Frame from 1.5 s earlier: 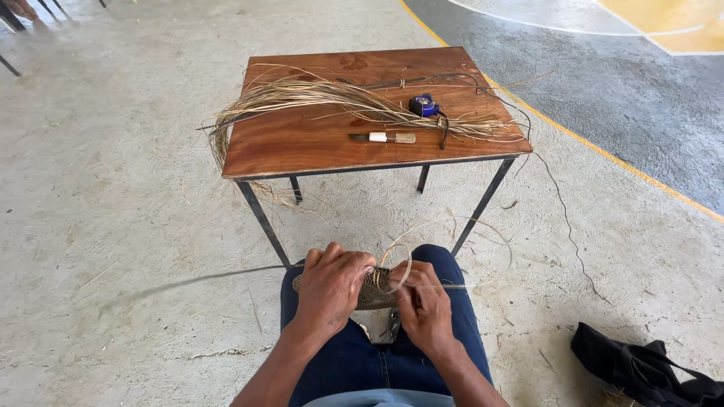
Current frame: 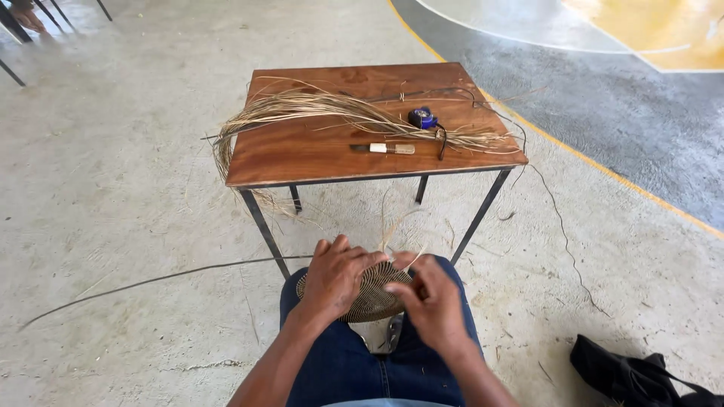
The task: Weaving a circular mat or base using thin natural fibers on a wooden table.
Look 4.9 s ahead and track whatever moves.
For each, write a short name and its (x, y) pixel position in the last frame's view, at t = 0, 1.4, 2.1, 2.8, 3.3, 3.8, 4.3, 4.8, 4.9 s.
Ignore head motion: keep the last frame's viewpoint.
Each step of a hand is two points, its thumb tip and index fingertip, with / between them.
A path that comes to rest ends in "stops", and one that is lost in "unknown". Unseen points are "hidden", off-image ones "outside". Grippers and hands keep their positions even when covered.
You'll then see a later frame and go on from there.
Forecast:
thin pale weaving fiber strand: (391, 230) (410, 219) (411, 223) (392, 238) (365, 293) (402, 275) (424, 272) (415, 278) (419, 270)
long dark core fiber strand: (164, 277) (158, 284) (146, 286) (153, 274) (156, 294) (144, 304) (150, 310) (153, 299) (162, 292)
left hand: (362, 267)/(383, 257) (370, 278)/(383, 258) (370, 270)/(371, 261) (368, 269)/(387, 258) (370, 261)/(389, 249) (373, 281)/(383, 268) (367, 282)/(378, 261) (369, 282)/(376, 263) (373, 281)/(376, 267)
right hand: (390, 288)/(395, 264) (370, 302)/(366, 291) (380, 290)/(385, 270) (395, 254)/(398, 251) (359, 370)/(350, 364) (387, 256)/(384, 246) (388, 260)/(387, 253) (384, 268)/(382, 263) (383, 267)/(380, 264)

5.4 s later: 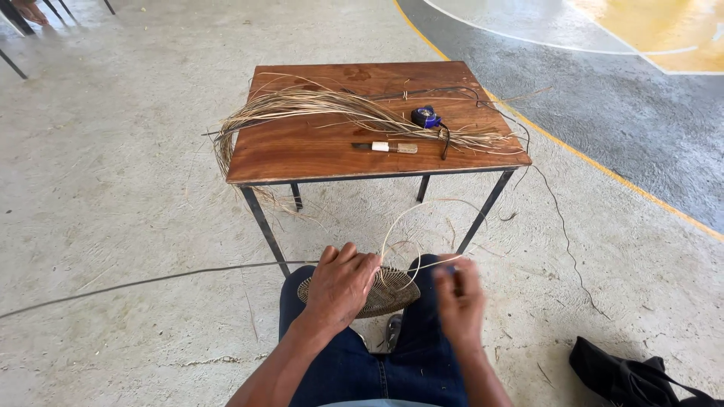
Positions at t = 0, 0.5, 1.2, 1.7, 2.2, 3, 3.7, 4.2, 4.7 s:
thin pale weaving fiber strand: (413, 220) (405, 245) (393, 240) (388, 232) (481, 241) (384, 236) (382, 232) (377, 231) (380, 226)
long dark core fiber strand: (153, 279) (163, 283) (162, 255) (154, 267) (147, 276) (145, 273) (145, 273) (173, 281) (144, 295)
left hand: (376, 273)/(375, 261) (373, 276)/(376, 266) (369, 269)/(384, 256) (368, 270)/(383, 257) (368, 267)/(383, 255) (370, 263)/(370, 259) (364, 272)/(382, 261) (363, 270)/(380, 253) (362, 283)/(376, 268)
right hand: (441, 270)/(446, 260) (394, 259)/(393, 258) (372, 306)/(372, 302) (373, 300)/(365, 291) (365, 311)/(356, 298) (381, 274)/(380, 267) (387, 253)/(389, 245) (371, 292)/(370, 286) (385, 250)/(376, 239)

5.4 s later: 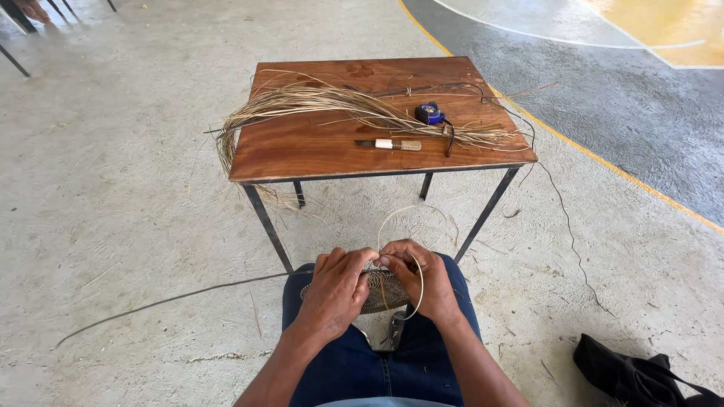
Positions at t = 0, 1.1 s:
long dark core fiber strand: (172, 297) (157, 307)

